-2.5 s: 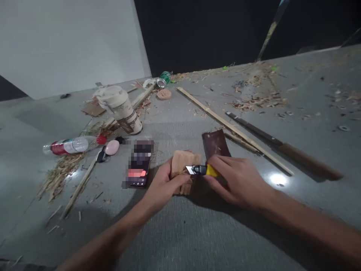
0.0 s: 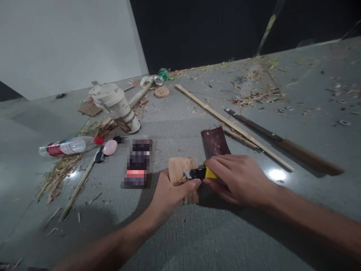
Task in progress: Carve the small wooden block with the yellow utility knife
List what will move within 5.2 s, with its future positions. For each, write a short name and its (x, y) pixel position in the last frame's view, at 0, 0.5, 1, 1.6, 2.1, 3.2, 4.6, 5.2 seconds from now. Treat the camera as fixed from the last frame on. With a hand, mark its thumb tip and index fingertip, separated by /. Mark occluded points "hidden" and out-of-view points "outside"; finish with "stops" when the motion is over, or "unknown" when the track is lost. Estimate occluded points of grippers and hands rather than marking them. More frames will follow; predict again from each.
left hand: (200, 180)/(195, 174) (200, 182)/(194, 174) (202, 185)/(198, 176) (202, 183)/(195, 176) (199, 177)/(192, 178) (194, 172)/(189, 173) (201, 181)/(195, 177) (197, 175)/(192, 179)
right hand: (205, 177)/(212, 177) (204, 180)/(210, 175) (206, 180)/(213, 177) (205, 180)/(212, 176) (202, 176)/(209, 178) (198, 178)/(208, 180) (206, 181)/(213, 180) (202, 177)/(211, 180)

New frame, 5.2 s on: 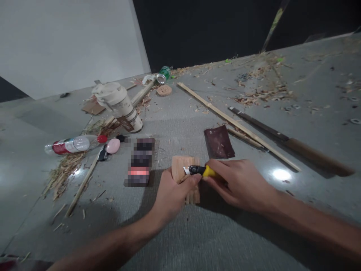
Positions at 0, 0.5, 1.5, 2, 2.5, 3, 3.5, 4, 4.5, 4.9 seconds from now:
yellow and black utility knife: (205, 171) (204, 171) (212, 167) (208, 172) (208, 173) (211, 174) (215, 161) (207, 167) (205, 169) (201, 169)
left hand: (200, 174)/(195, 178) (199, 172)/(193, 173) (195, 171)/(191, 165) (202, 178)/(195, 171) (202, 180)/(196, 171) (201, 179)/(195, 172) (192, 168)/(188, 168) (194, 172)/(189, 165) (197, 170)/(191, 171) (194, 168)/(190, 168)
right hand: (205, 176)/(215, 179) (203, 176)/(212, 180) (208, 171)/(218, 173) (206, 177)/(215, 177) (207, 179)/(216, 178) (210, 178)/(207, 168) (210, 164)/(225, 173) (206, 174)/(207, 169) (207, 173)/(207, 170) (200, 173)/(203, 171)

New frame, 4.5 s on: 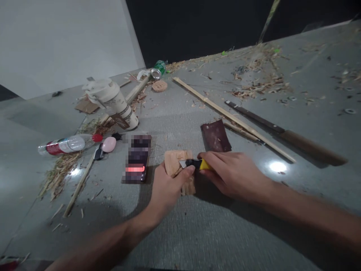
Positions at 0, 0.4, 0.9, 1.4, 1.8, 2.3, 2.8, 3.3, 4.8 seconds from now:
small wooden block: (180, 170) (177, 169) (175, 168) (181, 172) (181, 172) (184, 176) (182, 174) (187, 178) (184, 175)
yellow and black utility knife: (201, 164) (198, 165) (197, 164) (205, 163) (203, 164) (207, 162) (207, 162) (221, 148) (211, 161)
left hand: (194, 166)/(188, 167) (191, 163)/(187, 164) (190, 162)/(186, 162) (195, 166)/(190, 166) (195, 167)/(189, 167) (200, 170)/(194, 170) (198, 171)/(192, 167) (204, 178)/(199, 180) (195, 167)/(191, 164)
right hand: (203, 168)/(204, 165) (197, 168)/(200, 166) (196, 170)/(198, 167) (203, 166)/(209, 164) (201, 168)/(208, 169) (205, 166)/(212, 162) (205, 169)/(210, 165) (217, 153)/(220, 148) (209, 167)/(217, 164)

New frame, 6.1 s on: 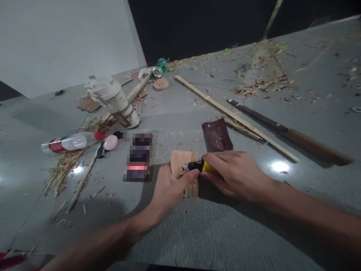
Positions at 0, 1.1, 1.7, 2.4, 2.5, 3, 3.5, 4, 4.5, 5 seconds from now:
yellow and black utility knife: (204, 166) (201, 166) (206, 167) (202, 166) (202, 165) (215, 149) (206, 166) (205, 167) (202, 168) (201, 168)
left hand: (199, 169)/(194, 170) (195, 166)/(192, 166) (201, 174)/(196, 172) (197, 166)/(193, 170) (197, 167)/(193, 170) (197, 165)/(194, 167) (198, 173)/(189, 159) (201, 172)/(195, 170) (198, 169)/(193, 167) (196, 168)/(192, 164)
right hand: (203, 170)/(210, 170) (198, 171)/(204, 170) (204, 173)/(210, 169) (199, 172)/(210, 173) (199, 171)/(208, 171) (210, 154)/(211, 151) (204, 171)/(209, 167) (205, 172)/(209, 170) (200, 174)/(205, 172) (198, 173)/(202, 171)

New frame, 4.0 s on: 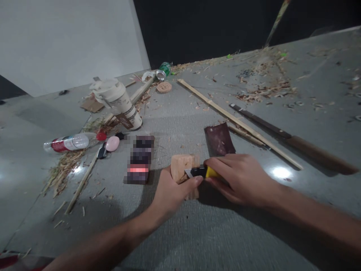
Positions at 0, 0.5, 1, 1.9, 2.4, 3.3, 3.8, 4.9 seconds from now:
left hand: (203, 177)/(197, 174) (201, 173)/(195, 171) (198, 172)/(194, 168) (206, 181)/(199, 174) (202, 173)/(195, 176) (198, 171)/(195, 168) (197, 172)/(194, 169) (202, 176)/(194, 168)

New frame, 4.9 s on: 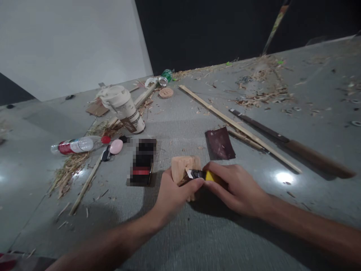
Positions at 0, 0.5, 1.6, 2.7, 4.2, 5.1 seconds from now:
small wooden block: (186, 176) (188, 180) (190, 180) (192, 183) (213, 205) (187, 177)
yellow and black utility knife: (206, 175) (210, 172) (210, 168) (211, 176) (212, 152) (209, 172)
left hand: (203, 179)/(195, 171) (202, 177)/(197, 178) (204, 175)/(200, 180) (207, 181)/(200, 179) (233, 213)/(221, 204) (203, 178)/(197, 171)
right hand: (203, 181)/(209, 182) (209, 175)/(216, 176) (208, 173)/(213, 170) (210, 180)/(217, 178) (205, 154)/(218, 165) (205, 177)/(213, 177)

